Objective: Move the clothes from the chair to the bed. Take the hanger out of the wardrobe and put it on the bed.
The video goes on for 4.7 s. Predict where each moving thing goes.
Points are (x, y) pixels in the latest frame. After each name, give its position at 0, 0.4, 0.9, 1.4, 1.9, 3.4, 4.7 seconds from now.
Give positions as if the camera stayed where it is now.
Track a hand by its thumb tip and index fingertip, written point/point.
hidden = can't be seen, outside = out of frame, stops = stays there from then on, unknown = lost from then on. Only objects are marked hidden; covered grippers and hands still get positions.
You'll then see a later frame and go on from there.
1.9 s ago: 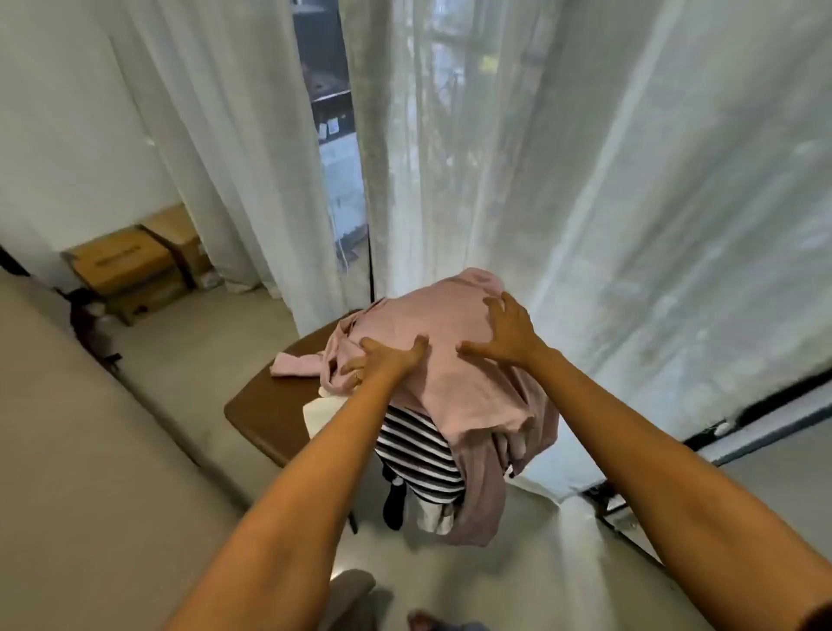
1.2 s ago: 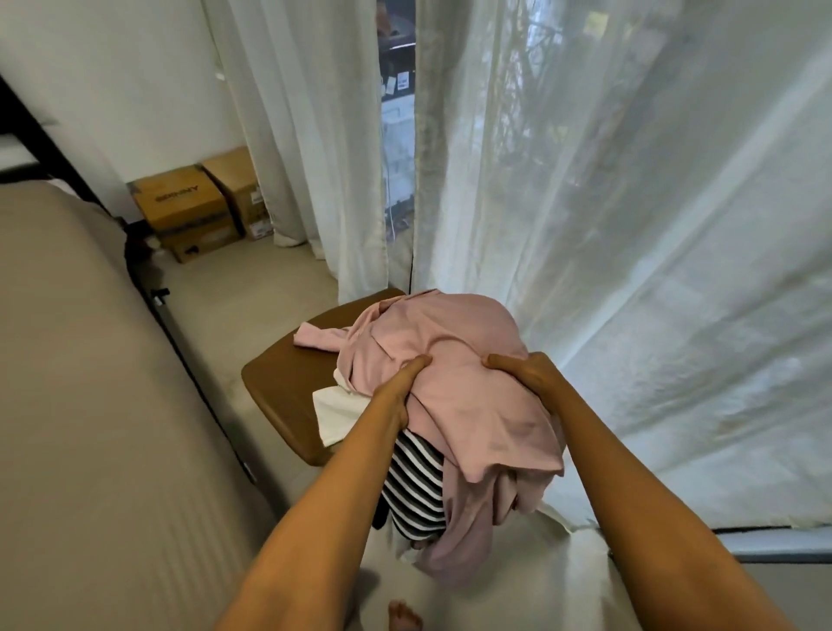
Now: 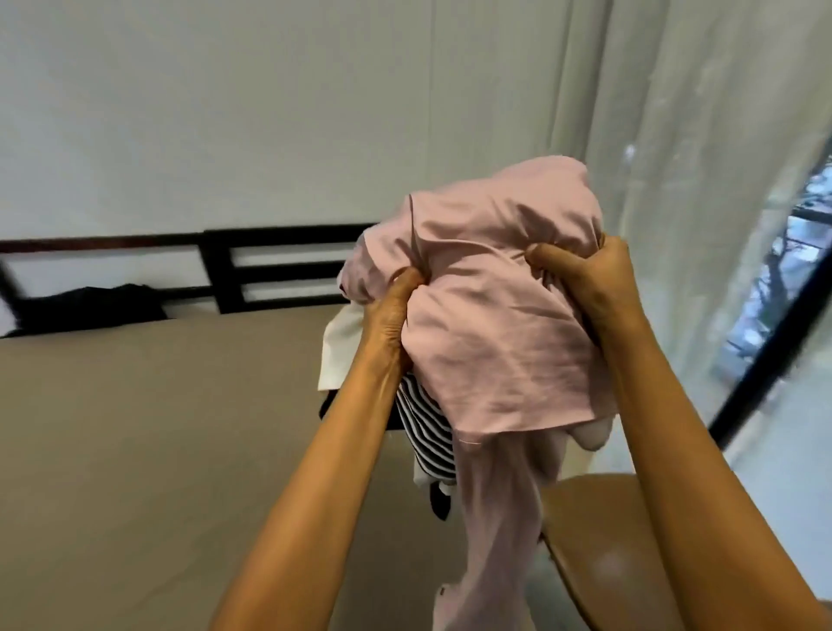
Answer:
pile of clothes: (468, 332) (278, 369) (283, 458) (260, 455) hidden hidden hidden
pink button-up shirt: (494, 312) (300, 359) (308, 444) (283, 439) hidden hidden hidden
left hand: (430, 272)/(422, 284) (266, 349)/(238, 359) (296, 486)/(288, 455) (371, 418)/(356, 391) outside unknown
right hand: (526, 254)/(541, 255) (333, 339)/(353, 318) (302, 491)/(298, 450) (395, 429)/(399, 384) unknown

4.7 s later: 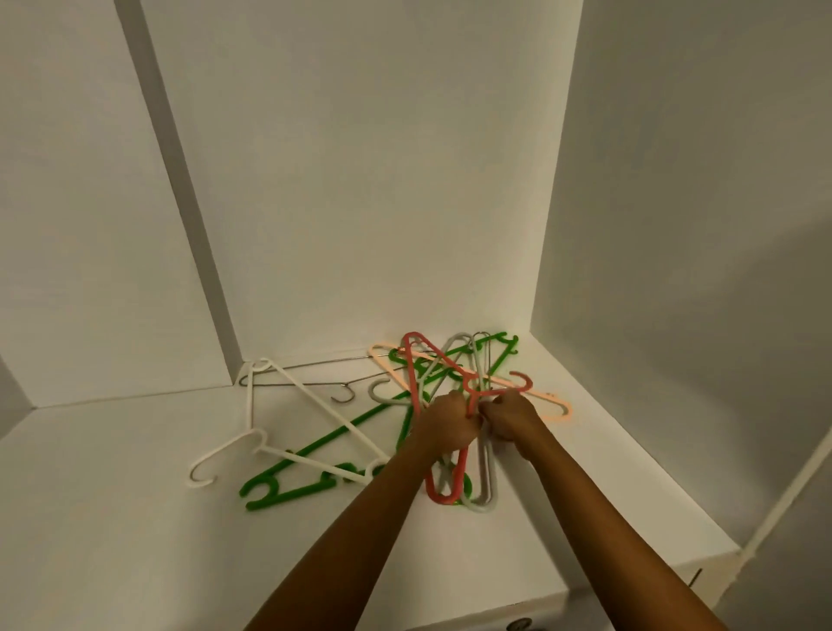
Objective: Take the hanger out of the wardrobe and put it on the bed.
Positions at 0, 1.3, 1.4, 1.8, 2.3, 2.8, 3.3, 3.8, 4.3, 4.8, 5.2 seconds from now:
bunch of colorful hangers: (435, 403) (428, 389) (424, 363) (397, 313) (395, 314) (404, 342) (392, 303) (397, 328) (392, 332) (394, 291) (385, 295)
left hand: (475, 410)/(467, 412) (454, 388)/(450, 377) (446, 367)/(436, 364) (408, 312)/(410, 312) (405, 327)/(404, 324) (424, 327)/(420, 333) (393, 305)/(396, 281) (412, 327)/(413, 316) (417, 321)/(416, 307) (397, 313)/(401, 290) (383, 322)/(384, 300)
right hand: (480, 404)/(478, 415) (498, 374)/(494, 370) (515, 367)/(513, 370) (477, 406)/(479, 408) (478, 359)/(481, 348) (423, 360)/(418, 362) (420, 419)/(448, 431) (448, 359)/(453, 348) (444, 289)/(435, 283) (289, 457)/(327, 389) (342, 413)/(356, 395)

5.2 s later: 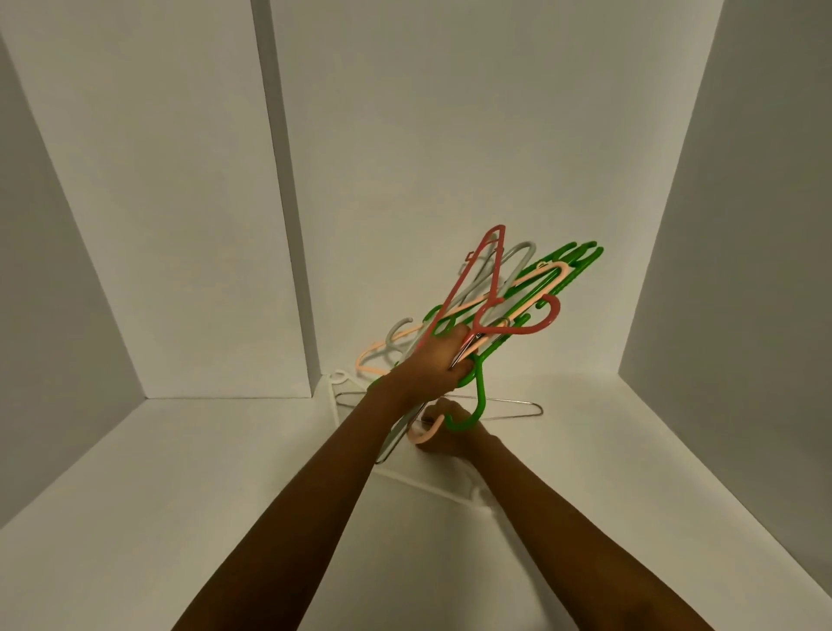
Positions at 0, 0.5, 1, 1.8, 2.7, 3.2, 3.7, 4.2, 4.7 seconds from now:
bunch of colorful hangers: (474, 325) (482, 357) (697, 515) hidden hidden hidden hidden hidden hidden
left hand: (471, 354)/(473, 330) (493, 375)/(497, 355) (796, 595)/(794, 541) unknown
right hand: (417, 441)/(430, 423) (519, 475)/(534, 485) outside unknown

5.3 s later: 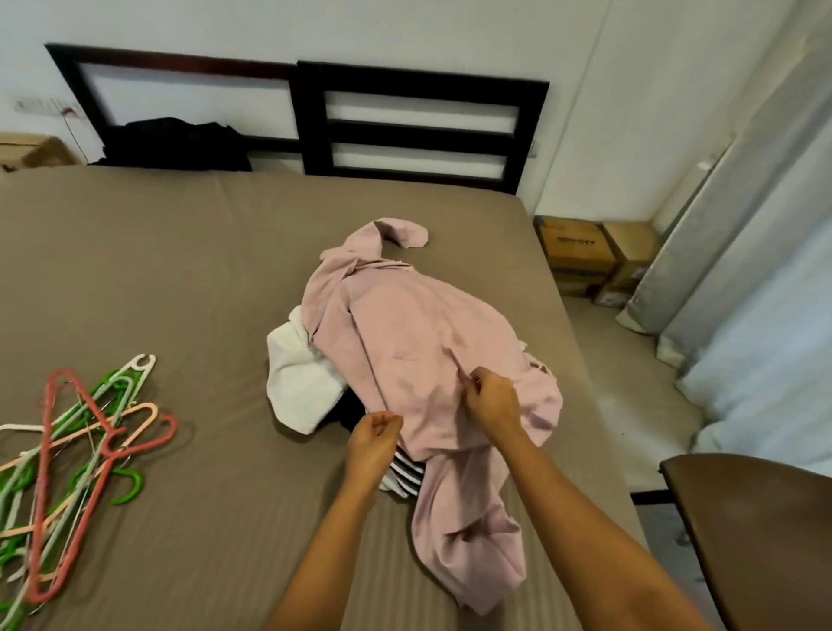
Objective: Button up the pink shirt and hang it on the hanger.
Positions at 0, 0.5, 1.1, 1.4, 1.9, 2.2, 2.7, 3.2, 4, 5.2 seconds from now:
pink button-up shirt: (435, 371) (453, 429) (455, 538) (450, 569) (442, 567) (448, 575) (416, 498) (409, 476) (413, 471) (419, 469)
left hand: (401, 415)/(399, 421) (405, 440)/(396, 425) (343, 616)/(346, 601) outside/(302, 604) (331, 425)/(346, 409) (335, 506)/(287, 503) (320, 355)/(325, 352) (365, 384)/(351, 378) (348, 573)/(319, 571) outside
right hand: (470, 378)/(471, 386) (463, 502)/(453, 493) (454, 438)/(469, 412) (452, 461)/(438, 441) (441, 456)/(446, 441) (508, 448)/(518, 446) (445, 337)/(430, 337) (427, 405)/(430, 403) (436, 582)/(452, 584) outside

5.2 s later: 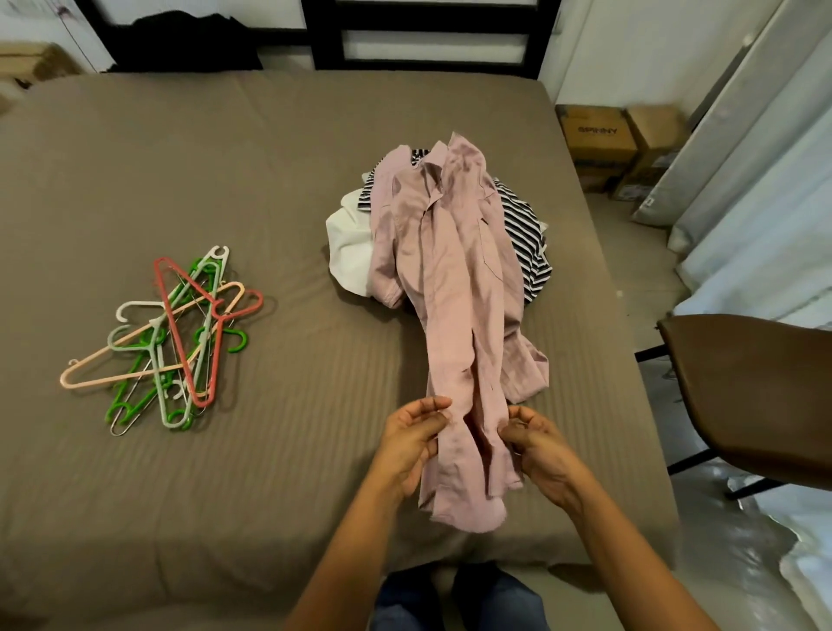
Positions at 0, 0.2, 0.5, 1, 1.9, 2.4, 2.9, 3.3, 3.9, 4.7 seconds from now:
pink button-up shirt: (462, 319) (464, 321) (466, 323) (465, 323) (474, 330) (489, 335) (496, 336) (498, 333) (495, 333) (481, 331)
left hand: (449, 419)/(452, 406) (444, 417)/(459, 396) (460, 411)/(465, 395) (476, 422)/(472, 405) (483, 426)/(467, 407) (495, 421)/(472, 410) (501, 416)/(480, 409) (509, 420)/(481, 416) (502, 414)/(479, 425) (502, 395)/(468, 376)
right hand: (494, 430)/(489, 417) (501, 399)/(494, 395) (502, 408)/(505, 395) (481, 422)/(479, 409) (489, 433)/(495, 427) (506, 430)/(508, 426) (517, 426)/(518, 417) (512, 431)/(516, 420) (510, 434)/(517, 426) (507, 406)/(505, 402)

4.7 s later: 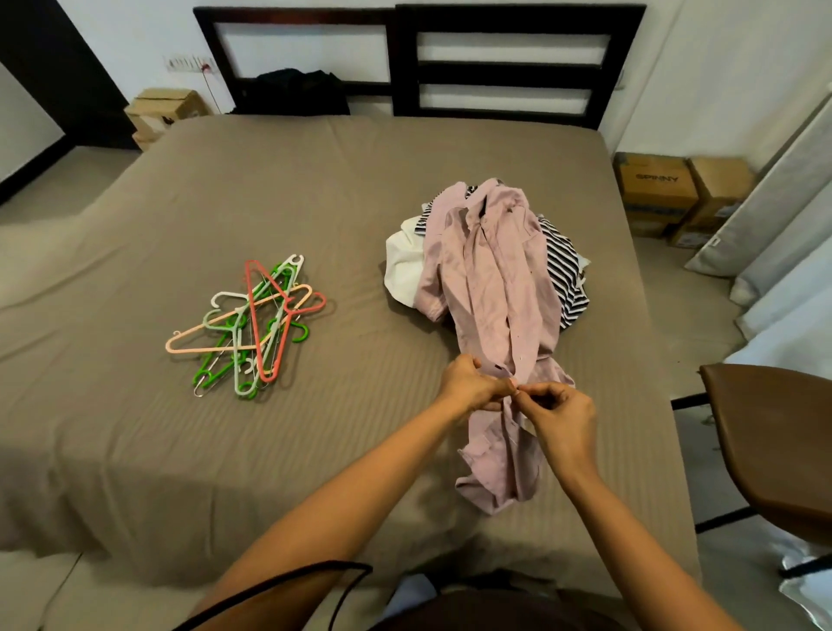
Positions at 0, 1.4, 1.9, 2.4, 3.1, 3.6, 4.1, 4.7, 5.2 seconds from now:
pink button-up shirt: (501, 328) (510, 336) (512, 333) (508, 332) (507, 339) (508, 344) (515, 338) (518, 338) (529, 347)
left hand: (514, 386)/(487, 366) (520, 398)/(502, 393) (523, 403)/(501, 396) (530, 419)/(514, 408) (518, 392)/(518, 389) (508, 397)/(509, 383) (516, 384)/(518, 369) (528, 378)/(537, 373) (536, 344)/(528, 331)
right hand: (516, 391)/(514, 387) (537, 403)/(539, 418) (539, 404)/(538, 418) (529, 399)/(526, 409) (515, 409)/(529, 400) (538, 398)/(554, 387) (561, 385)/(559, 386) (545, 377)/(538, 379) (562, 340)/(559, 340)

